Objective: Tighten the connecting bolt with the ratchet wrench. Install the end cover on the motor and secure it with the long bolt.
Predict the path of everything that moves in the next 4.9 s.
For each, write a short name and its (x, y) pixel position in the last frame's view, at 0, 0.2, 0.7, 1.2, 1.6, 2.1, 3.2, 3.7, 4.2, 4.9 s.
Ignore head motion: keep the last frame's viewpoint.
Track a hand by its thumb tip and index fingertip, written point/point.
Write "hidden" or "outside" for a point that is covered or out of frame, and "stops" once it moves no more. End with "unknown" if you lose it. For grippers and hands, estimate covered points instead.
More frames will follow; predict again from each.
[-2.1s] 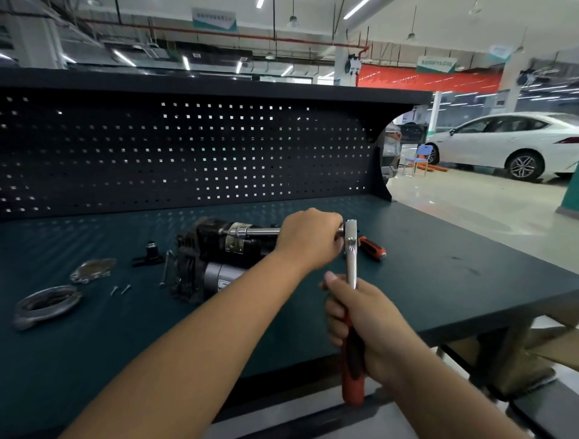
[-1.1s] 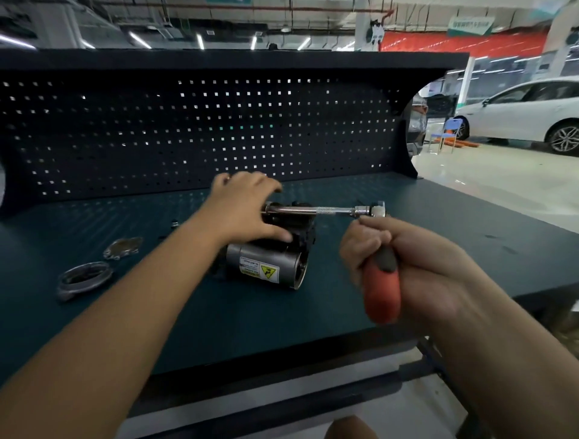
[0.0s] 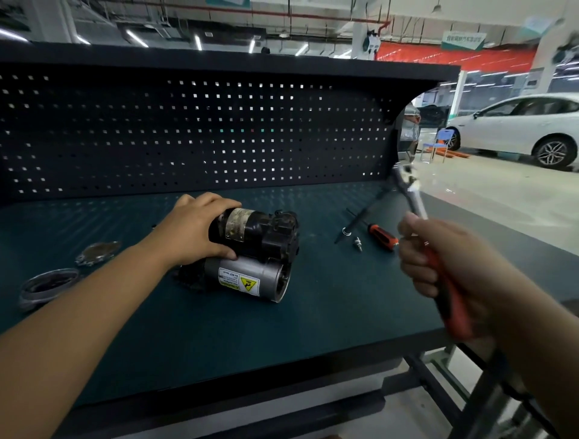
red-handled ratchet wrench with extension: (420, 217) (361, 218) (347, 274) stops
black and grey compressor motor assembly: (240, 252) (244, 250) (246, 250) (245, 247) (251, 243) (247, 192) (182, 211) (186, 204) (195, 204) (208, 207)
round grey metal end cover: (49, 287) (49, 287) (49, 287) (49, 287) (49, 287) (49, 287) (55, 281) (57, 286) (115, 144) (213, 146)
left hand: (236, 254)/(240, 199) (236, 254)/(241, 199) (233, 256)/(242, 204) (245, 256)/(251, 206) (248, 252)/(250, 206) (248, 222)/(238, 187) (77, 270)/(63, 269) (82, 292)/(53, 280) (110, 154)/(108, 121) (217, 170)/(211, 94)
right hand: (400, 217)/(407, 234) (358, 218)/(370, 245) (343, 277)/(351, 277) (278, 303)/(293, 259) (265, 302)/(283, 259) (287, 230)/(314, 170) (208, 195)/(214, 183) (213, 195)/(219, 178) (215, 196)/(226, 174) (216, 197)/(225, 175)

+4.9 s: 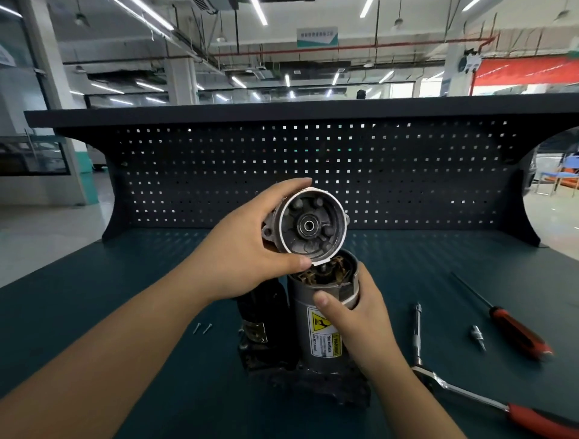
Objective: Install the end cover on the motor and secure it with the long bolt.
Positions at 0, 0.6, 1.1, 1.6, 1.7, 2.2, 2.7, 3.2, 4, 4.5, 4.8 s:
round grey metal end cover: (309, 225) (327, 240) (335, 249) (321, 259) (322, 260) (321, 261) (321, 260) (319, 262) (328, 265) (341, 281) (356, 286)
left hand: (315, 262)/(317, 173) (322, 276)/(363, 210) (363, 258)/(356, 233) (365, 238)/(316, 246) (366, 238)/(318, 246) (364, 239)/(313, 247) (362, 235)/(313, 245) (361, 234)/(313, 234) (374, 205)/(359, 219) (362, 254)/(388, 241) (373, 261)/(401, 253)
right hand: (311, 297)/(320, 258) (310, 293)/(316, 258) (313, 295)/(322, 257) (315, 293)/(320, 258) (316, 294)/(321, 259) (316, 293)/(321, 256) (315, 291)/(320, 257) (314, 291)/(319, 256) (321, 292)/(325, 258) (316, 288)/(323, 252) (326, 286)/(330, 253)

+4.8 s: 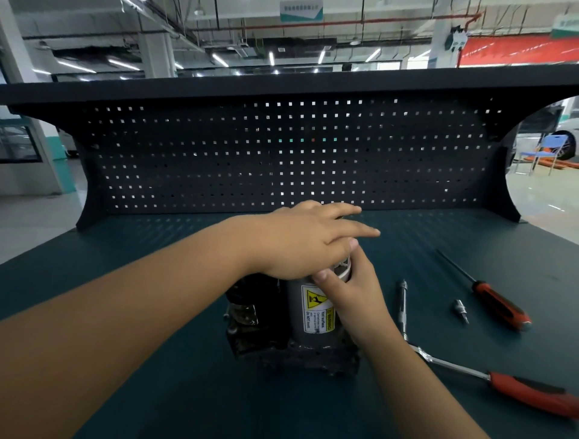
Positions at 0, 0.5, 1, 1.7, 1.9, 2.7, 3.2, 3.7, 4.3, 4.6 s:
black and grey compressor motor assembly: (293, 310) (293, 308) (289, 307) (293, 306) (294, 307) (292, 307) (289, 306) (285, 299) (308, 278) (311, 276)
round grey metal end cover: (340, 265) (313, 238) (316, 236) (318, 236) (318, 236) (318, 236) (317, 234) (309, 232) (351, 216) (352, 212)
long steel bolt: hidden hidden (222, 309) (222, 309) (222, 309) (222, 309) hidden hidden (229, 287) (224, 283)
left hand: (357, 239)/(387, 230) (298, 286)/(327, 212) (303, 271)/(328, 206) (307, 272)/(325, 205) (308, 272)/(325, 204) (309, 274)/(317, 206) (274, 310)/(230, 214) (267, 289)/(237, 240) (238, 303)/(224, 293) (210, 295)/(216, 287)
right hand: (309, 266)/(313, 231) (306, 271)/(325, 226) (344, 269)/(349, 262) (436, 347)/(445, 361) (570, 394)/(562, 407) (286, 298)/(318, 216) (287, 289)/(319, 216) (276, 278)/(318, 219) (322, 248)/(353, 205) (321, 242)/(354, 204)

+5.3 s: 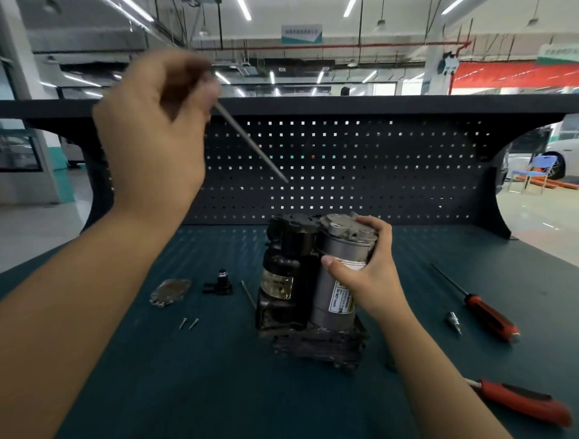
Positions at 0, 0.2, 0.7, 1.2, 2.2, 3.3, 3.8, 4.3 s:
long steel bolt: (246, 138) (301, 116) (328, 158) (339, 164) (324, 260) (319, 292) stops
left hand: (215, 76)/(207, 50) outside/(277, 1) (332, 76)/(347, 67) (358, 86)/(375, 76) (349, 200)/(362, 189) (328, 228)/(340, 223) (329, 224)/(342, 224) (331, 222)/(346, 223)
right hand: (320, 260)/(354, 219) (320, 263)/(353, 219) (316, 267)/(352, 225) (318, 267)/(351, 222) (334, 271)/(351, 221) (322, 271)/(347, 222) (332, 269)/(350, 222) (331, 266)/(351, 220)

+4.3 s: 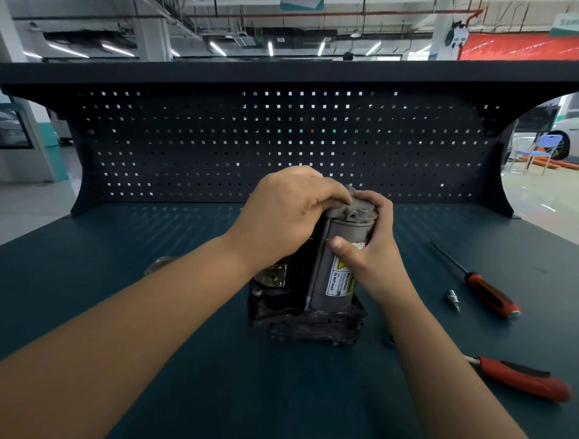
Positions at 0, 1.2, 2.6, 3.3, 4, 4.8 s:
red-handled ratchet wrench with extension: (471, 360) (471, 360) (471, 360) (471, 360) (445, 352) (531, 21)
black and grey compressor motor assembly: (308, 276) (312, 263) (304, 263) (294, 278) (309, 264) (312, 263)
round grey metal end cover: (354, 209) (340, 207) (334, 207) (318, 213) (346, 196) (346, 196)
long steel bolt: (318, 264) (316, 260) (306, 259) (316, 254) stops
left hand: (331, 193)/(346, 195) (309, 264)/(308, 258) (303, 270)/(305, 278) (280, 264)/(238, 194) (299, 232)/(277, 192) (305, 226)/(283, 189)
right hand: (330, 240)/(352, 193) (320, 238)/(347, 195) (306, 235)/(340, 193) (293, 243)/(329, 192) (436, 362)/(457, 356) (548, 10)/(538, 52)

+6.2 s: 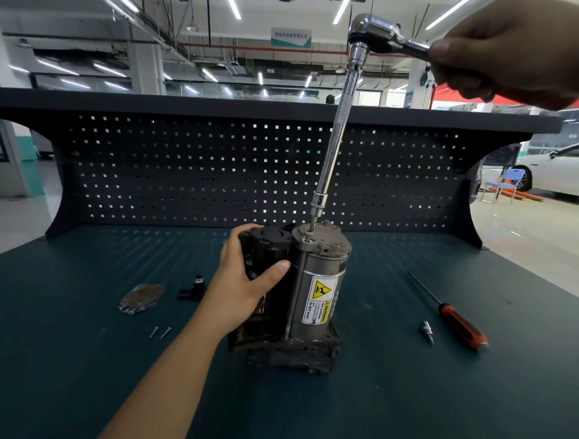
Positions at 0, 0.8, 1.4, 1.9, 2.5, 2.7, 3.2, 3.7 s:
red-handled ratchet wrench with extension: (418, 50) (416, 36) (442, 34) (415, 34) (408, 26) (412, 21) (416, 22) (410, 22)
left hand: (288, 263)/(267, 226) (289, 261)/(268, 226) (290, 257)/(268, 223) (289, 259)/(267, 224) (306, 223)/(298, 219) (311, 199)/(317, 215) (310, 203)/(306, 195) (312, 174)/(332, 175)
right hand: (440, 26)/(430, 88) (427, 32)/(436, 81) (451, 28)/(457, 81) (410, 37)/(436, 81) (407, 28)/(429, 75) (423, 22)/(428, 74) (415, 25)/(432, 72) (420, 23)/(428, 71)

